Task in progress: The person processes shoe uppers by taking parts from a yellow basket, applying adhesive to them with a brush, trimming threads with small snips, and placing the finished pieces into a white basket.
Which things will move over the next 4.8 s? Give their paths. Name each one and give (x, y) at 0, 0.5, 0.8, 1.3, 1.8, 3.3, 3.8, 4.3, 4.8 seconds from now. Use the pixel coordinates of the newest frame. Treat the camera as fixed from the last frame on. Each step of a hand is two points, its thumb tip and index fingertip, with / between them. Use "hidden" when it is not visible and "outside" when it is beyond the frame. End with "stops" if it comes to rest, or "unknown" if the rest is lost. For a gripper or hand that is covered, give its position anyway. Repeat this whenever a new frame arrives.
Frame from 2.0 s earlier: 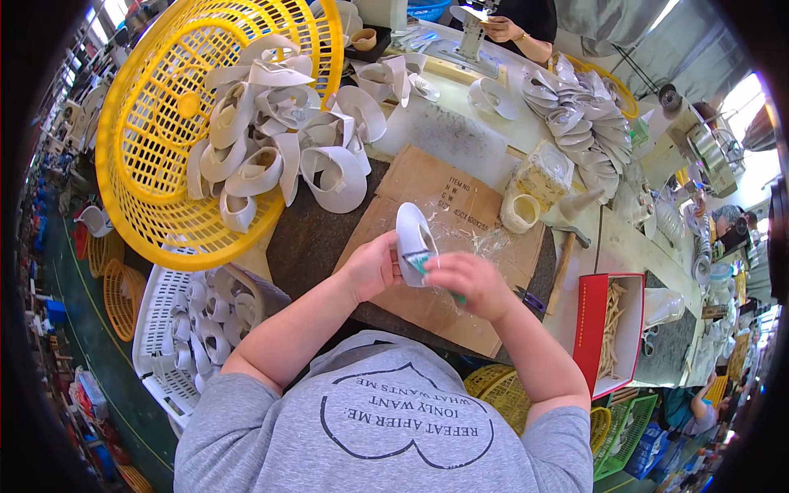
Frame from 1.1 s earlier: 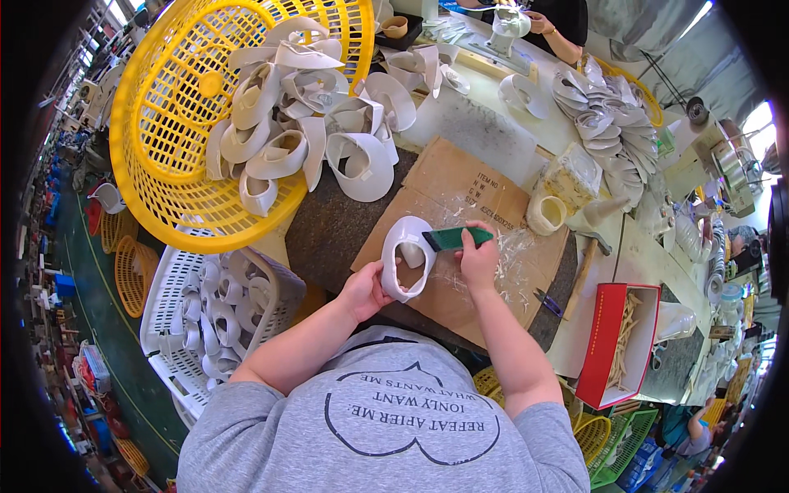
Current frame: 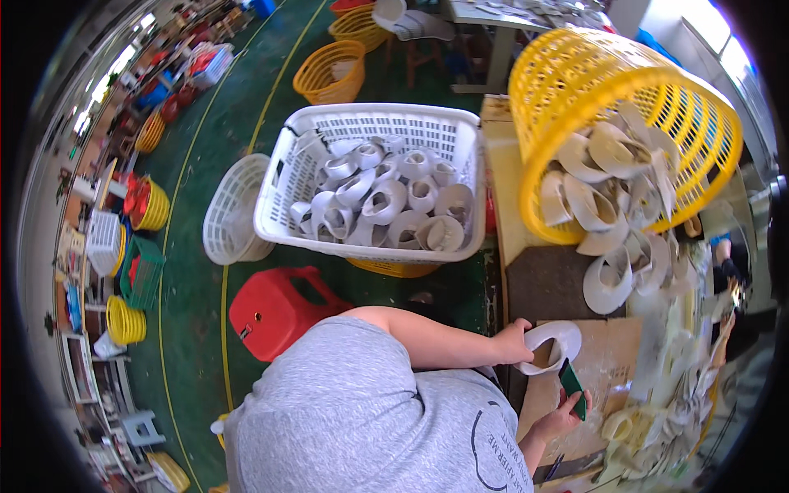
green glue brush: (572, 387) (553, 326) (546, 316) (596, 218) (579, 332) hidden (620, 437) (599, 422) (583, 379)
white shoe upper: (549, 346) (397, 156) (404, 148) (404, 148) (404, 148) hidden hidden hidden hidden
white shoe upper: (592, 202) (592, 202) (592, 202) (586, 198) (604, 261) (589, 374) (600, 352) stops
left hand: (530, 357)/(528, 326) (386, 179)/(385, 182) (395, 183)/(400, 194) (511, 239)/(501, 275) (577, 278)/(602, 262) (594, 365)/(593, 362) (610, 341)/(608, 340) (601, 345)/(603, 341) (602, 347)/(603, 344)
right hand: (580, 394)/(586, 391) (560, 329)/(566, 324) (566, 301)/(562, 299) (599, 229)/(602, 218) (599, 306)/(599, 301) (598, 418)/(605, 415) (623, 440)/(626, 439) (605, 425)/(608, 422) (592, 383)/(595, 380)

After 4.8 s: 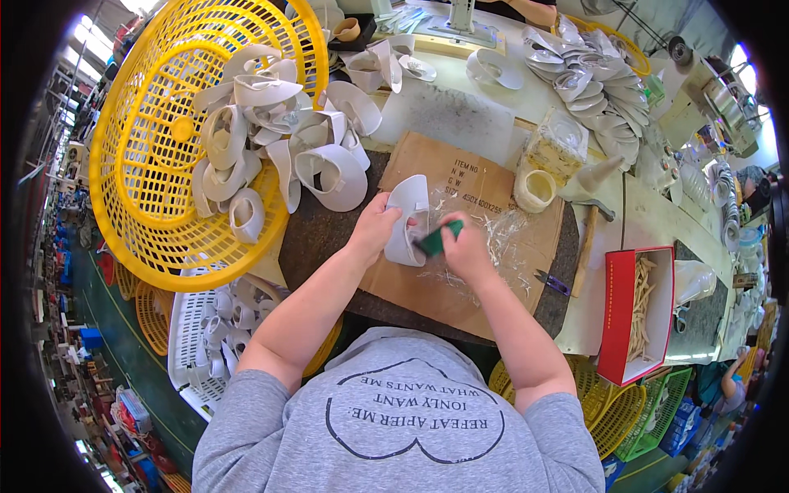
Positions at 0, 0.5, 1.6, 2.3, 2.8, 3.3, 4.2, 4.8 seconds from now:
green glue brush: (438, 238) (441, 217) (469, 234) (431, 274) (548, 203) (554, 192) (451, 268) (464, 249)
white shoe upper: (407, 221) (407, 214) (409, 236) (416, 247) (407, 240) (440, 202) (425, 231) (409, 235)
left hand: (403, 208)/(406, 202) (394, 228)/(394, 219) (393, 256)/(390, 250) (383, 256)/(376, 254) (412, 233)/(424, 235) (417, 214)/(427, 210) (404, 228)/(432, 227) (379, 249)/(399, 235)
right hand: (448, 227)/(449, 220) (448, 212)/(450, 205) (474, 227)/(475, 219) (440, 283)/(424, 267) (553, 205)/(551, 198) (561, 189)/(561, 184) (469, 287)/(445, 286) (474, 244)/(477, 238)

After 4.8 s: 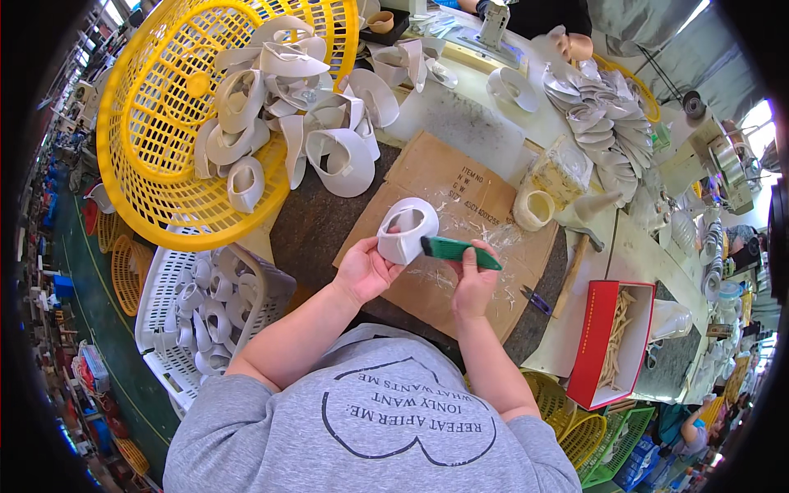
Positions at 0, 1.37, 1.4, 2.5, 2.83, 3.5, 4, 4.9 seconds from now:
green glue brush: (460, 251) (389, 192) (383, 191) (400, 198) (406, 215) (472, 231) (427, 242) (278, 208)
white shoe upper: (407, 229) (385, 241) (384, 242) (383, 246) (385, 245) (383, 249) (212, 323) (196, 320)
left hand: (376, 238)/(398, 227) (359, 246)/(373, 241) (360, 247)/(374, 241) (358, 253)/(372, 247) (358, 251)/(371, 246) (376, 264)/(366, 253) (216, 340)/(218, 343) (223, 277)/(243, 275)
right hand: (470, 248)/(474, 243) (390, 187)/(395, 182) (374, 187)/(380, 182) (398, 192)/(400, 186) (407, 206)/(408, 200) (480, 223)/(483, 216) (433, 231)/(435, 225) (263, 215)/(271, 211)

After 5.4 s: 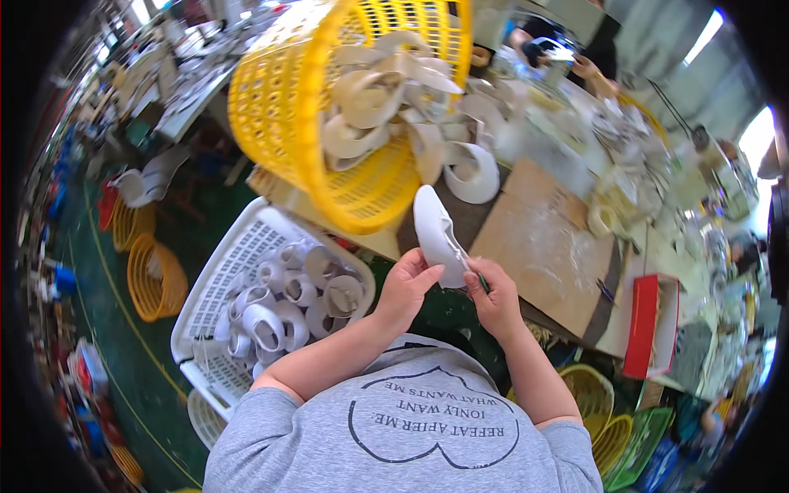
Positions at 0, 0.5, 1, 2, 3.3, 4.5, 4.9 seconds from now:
green glue brush: (481, 282) (526, 305) (575, 289) (607, 299) stops
white shoe upper: (439, 237) (503, 289) (507, 277) (554, 277) (570, 278) stops
small purple thread snips: (605, 291) (605, 291) (605, 291) (605, 289) (583, 291) stops
left hand: (440, 267)/(445, 251) (499, 304)/(507, 285) (515, 298)/(516, 275) (561, 290)/(556, 272) (571, 292)/(571, 275) stops
right hand: (465, 277)/(466, 265) (521, 304)/(522, 294) (560, 284)/(557, 279) (601, 297)/(602, 285) (592, 307)/(593, 287) stops

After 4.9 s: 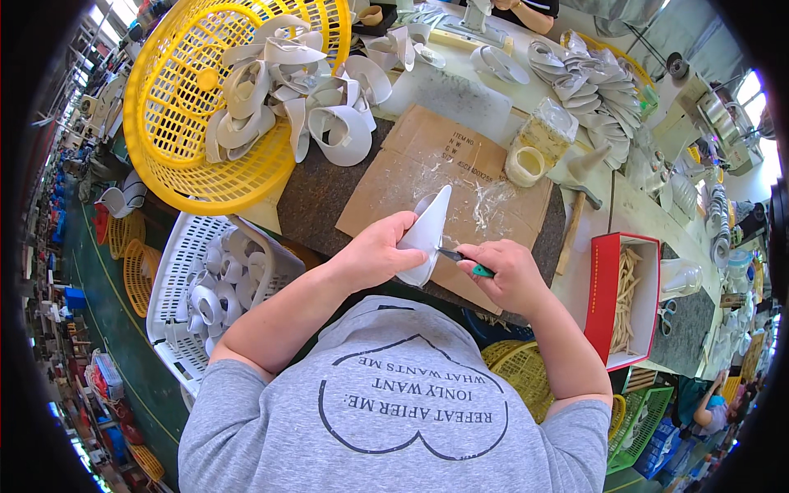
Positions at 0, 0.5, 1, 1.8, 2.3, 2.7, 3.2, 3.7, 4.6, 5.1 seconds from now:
green glue brush: (482, 270) (499, 266) (524, 278) hidden hidden (477, 250) (428, 218) (529, 217) (547, 196) (434, 184)
white shoe upper: (424, 237) (422, 232) (406, 244) (406, 247) (397, 240) (424, 243) (386, 232) (382, 201) (415, 168) (410, 165)
small purple thread snips: (454, 256) (480, 247) (516, 267) (521, 279) (530, 284) (533, 273) stops
left hand: (426, 255)/(430, 236) (421, 253)/(429, 230) (402, 247)/(410, 247) (399, 250)/(407, 250) (382, 242)/(394, 233) (400, 247)/(416, 231) (384, 225)/(394, 228) (375, 190)/(383, 187) (415, 149)/(412, 149) (407, 152)/(407, 145)
right hand: (464, 271)/(462, 252) (483, 260)/(482, 248) (518, 282)/(524, 263) (522, 282)/(519, 290) (526, 291)/(533, 290) (463, 252)/(474, 230) (418, 222)/(425, 206) (555, 197)/(542, 199) (556, 189)/(554, 186) (444, 175)/(444, 170)

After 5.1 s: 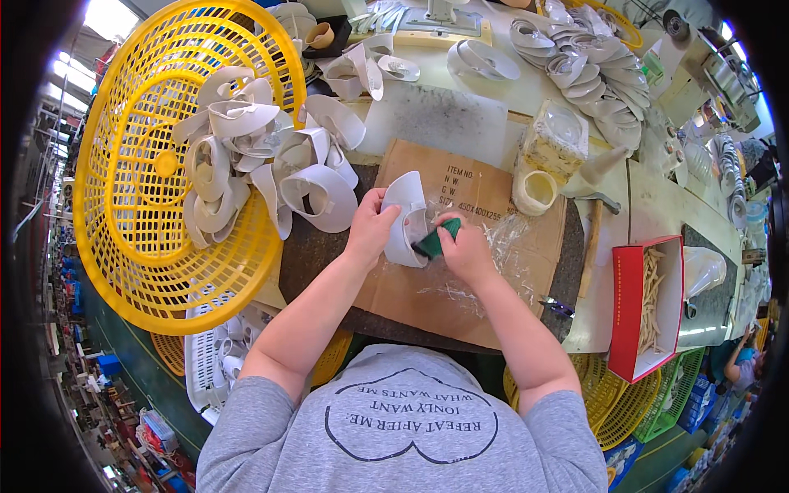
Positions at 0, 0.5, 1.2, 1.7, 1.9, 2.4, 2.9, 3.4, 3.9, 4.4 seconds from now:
green glue brush: (436, 238) (441, 237) (443, 232) (440, 249) (497, 248) (568, 220) (573, 204) (397, 225) (428, 244) (407, 280)
white shoe upper: (406, 219) (410, 215) (406, 226) (407, 227) (413, 222) (400, 232) (406, 229) (406, 235) (413, 236) (416, 238)
left hand: (399, 206)/(397, 195) (409, 228)/(399, 208) (389, 261)/(378, 243) (387, 257)/(380, 253) (386, 251)/(379, 250) (369, 268)/(378, 257) (392, 249)/(382, 244) (390, 261)/(393, 259) stops
right hand: (445, 226)/(445, 219) (445, 239)/(443, 228) (454, 224)/(457, 217) (445, 243)/(443, 236) (506, 242)/(504, 235) (574, 220)/(579, 212) (579, 198)/(583, 191) (402, 224)/(395, 217) (431, 245)/(426, 236) (413, 283)/(404, 279)

